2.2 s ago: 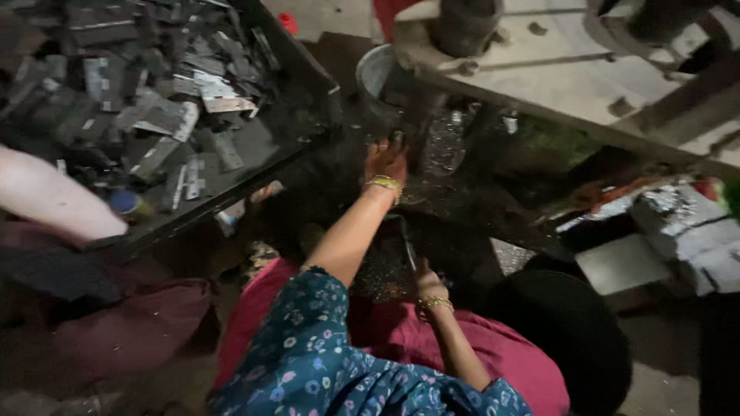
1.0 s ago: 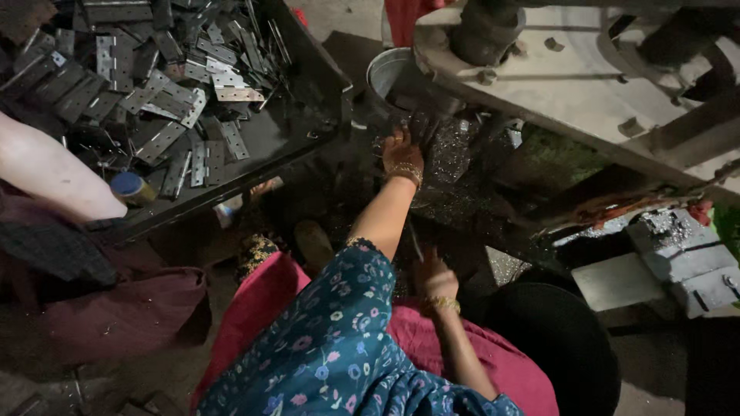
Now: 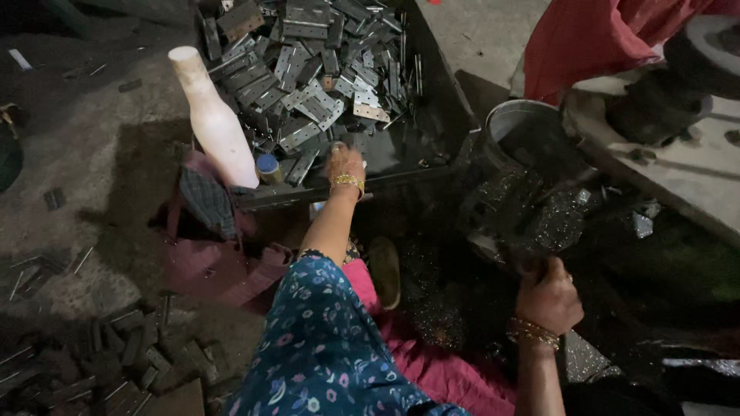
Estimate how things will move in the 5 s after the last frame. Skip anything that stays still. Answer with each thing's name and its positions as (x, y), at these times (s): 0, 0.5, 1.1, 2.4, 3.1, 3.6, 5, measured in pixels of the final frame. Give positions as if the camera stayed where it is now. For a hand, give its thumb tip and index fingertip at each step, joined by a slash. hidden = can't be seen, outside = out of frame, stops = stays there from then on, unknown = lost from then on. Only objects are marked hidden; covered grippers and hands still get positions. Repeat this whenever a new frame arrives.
bent metal lever handle: hidden hidden hidden hidden (477, 302) (485, 296) (492, 286)
steel hinge with holes: (336, 148) (346, 147) (335, 147) (513, 211) hidden hidden hidden
left hand: (355, 154)/(353, 149) (354, 155)/(350, 148) (353, 160)/(337, 152) (494, 239)/(507, 224) (503, 225)/(511, 203) (504, 210)/(510, 197) (499, 229)/(502, 214)
right hand: (536, 263)/(544, 264) (535, 267)/(541, 266) (535, 270)/(541, 267) (513, 284)/(521, 284) (482, 331)/(492, 326) (484, 324)/(502, 316) (493, 309)/(500, 304)

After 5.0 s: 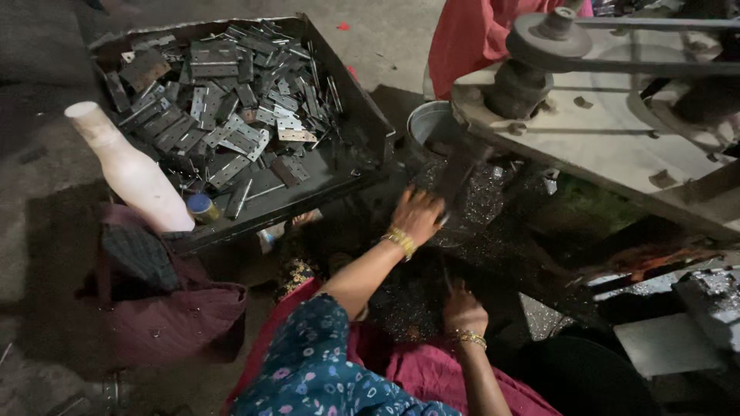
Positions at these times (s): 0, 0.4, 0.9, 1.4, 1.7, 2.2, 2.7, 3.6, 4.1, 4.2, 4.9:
bent metal lever handle: (446, 273) (448, 277) (443, 282) (438, 288) (443, 284) (443, 284) (443, 285) (445, 283) (446, 280) (443, 287) (451, 261)
left hand: (438, 219)/(438, 204) (462, 211)/(456, 208) (445, 215)/(441, 197) (445, 219)/(439, 205) (440, 207)/(442, 188) (437, 215)/(435, 207) (441, 202)/(441, 190) (445, 197)/(443, 188) (449, 192)/(448, 171) (450, 192)/(449, 175) (311, 173)/(308, 175)
right hand: (452, 293)/(457, 288) (449, 298)/(461, 286) (447, 306)/(458, 296) (438, 317)/(451, 305) (440, 316)/(456, 304) (439, 313)/(456, 299) (443, 311)/(456, 303) (444, 310)/(458, 297) (446, 303)/(458, 294) (441, 311)/(453, 301) (460, 274)/(472, 266)

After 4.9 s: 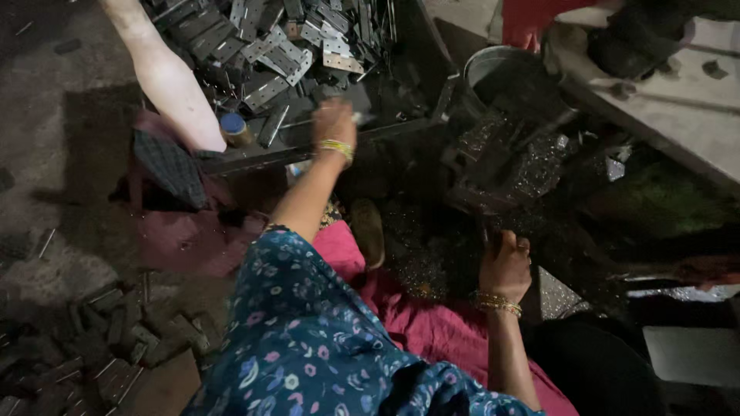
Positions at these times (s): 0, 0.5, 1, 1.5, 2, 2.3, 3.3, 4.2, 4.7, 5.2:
bent metal lever handle: (483, 229) hidden hidden hidden hidden (460, 250) (466, 250) (488, 267) stops
steel hinge with holes: (353, 99) (331, 92) (317, 85) (496, 159) hidden hidden hidden hidden hidden hidden
left hand: (351, 108)/(347, 111) (335, 104)/(317, 89) (327, 106)/(317, 96) (478, 191)/(489, 179) (485, 168)/(498, 147) (480, 175)/(490, 153) (493, 153)/(505, 137) (471, 200)/(472, 169) (403, 371)/(434, 370) (500, 405)/(513, 407)
right hand: (490, 243)/(505, 238) (513, 210)/(525, 212) (500, 219)/(514, 221) (495, 223)/(506, 227) (475, 257)/(484, 252) (455, 278)/(464, 267) (461, 266)/(477, 257) (472, 318)/(501, 302) (473, 367)/(494, 352) (492, 402)/(511, 385)

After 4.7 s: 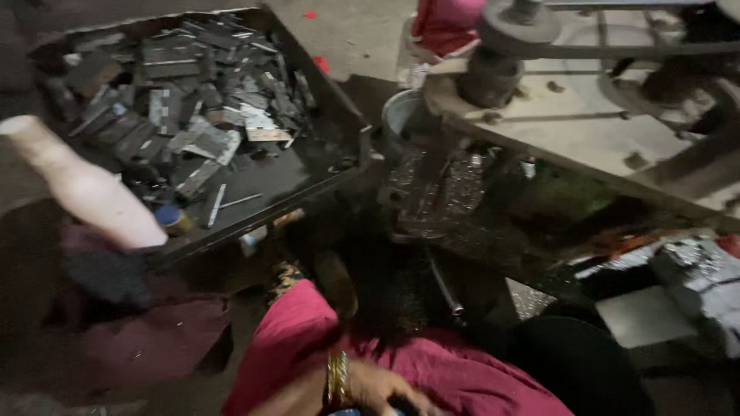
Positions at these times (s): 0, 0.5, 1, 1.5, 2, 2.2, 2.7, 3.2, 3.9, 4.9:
bent metal lever handle: (443, 284) (443, 284) (443, 284) (444, 278) (438, 274) (437, 271) (436, 271) (429, 280) (436, 270) (441, 269)
left hand: outside/(424, 405) outside outside (425, 322)/(423, 321) (423, 221)/(428, 203) (430, 191)/(431, 176) (431, 221)/(424, 194) (420, 212)/(427, 182) (426, 199)/(429, 186) (431, 189)/(438, 168)
right hand: (464, 390)/(479, 368) outside/(502, 397) outside (462, 304)/(470, 284) (445, 295)/(450, 269) (447, 294)/(451, 271) (448, 300)/(454, 275) (423, 309)/(435, 283) (440, 302)/(443, 288) (445, 298)/(451, 293)

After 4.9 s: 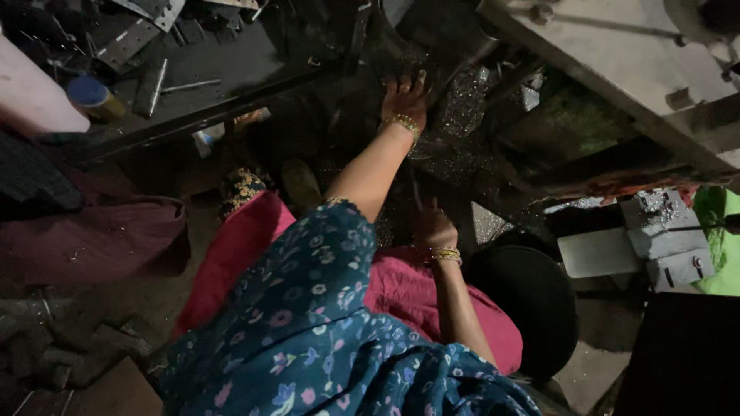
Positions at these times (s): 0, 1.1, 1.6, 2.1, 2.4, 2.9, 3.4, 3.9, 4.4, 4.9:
bent metal lever handle: (416, 192) (412, 201) (414, 198) (412, 197) (409, 201) (399, 201) (384, 199) (385, 168) (394, 170) hidden
steel hinge with holes: (149, 87) (149, 87) (200, 72) (229, 59) (229, 56) (233, 56) (221, 63) (351, 160) (380, 181) (387, 179)
left hand: (422, 102)/(434, 78) (358, 95)/(356, 86) (200, 76)/(196, 70) (223, 58)/(226, 59) (226, 57)/(225, 58) (230, 63)/(222, 62) (198, 65)/(195, 63) (333, 161)/(330, 144) (357, 181)/(357, 168) (362, 171)/(364, 163)
right hand: (415, 220)/(421, 216) (410, 235)/(425, 205) (411, 224)/(426, 215) (413, 226)/(426, 216) (415, 226)/(423, 210) (399, 227)/(407, 220) (388, 226)/(398, 210) (375, 204)/(392, 167) (387, 200)/(388, 176) (376, 198)/(389, 178)

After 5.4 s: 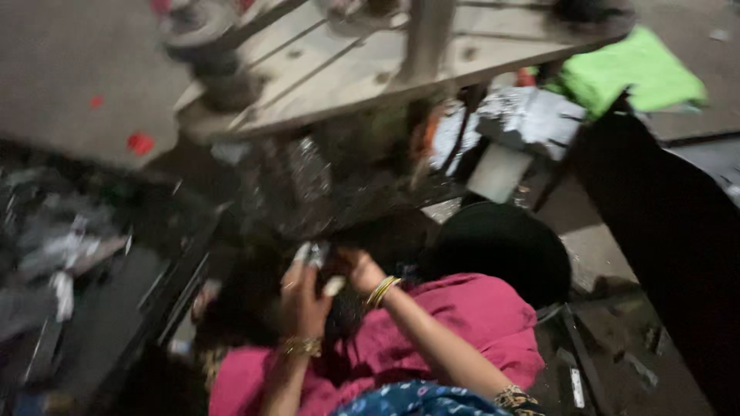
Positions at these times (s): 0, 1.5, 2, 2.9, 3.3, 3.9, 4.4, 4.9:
left hand: (334, 284)/(314, 260) (300, 206)/(288, 196) (290, 202)/(283, 179) (289, 202)/(285, 181) (291, 204)/(293, 185) (292, 188)/(289, 172) (292, 181)/(287, 174) (289, 179)/(284, 170)
right hand: (341, 255)/(331, 244) (365, 273)/(361, 262) (372, 273)/(364, 254) (366, 275)/(364, 248) (365, 293)/(370, 269) (369, 265)/(370, 256) (370, 269)/(372, 258) (375, 284)/(374, 263)

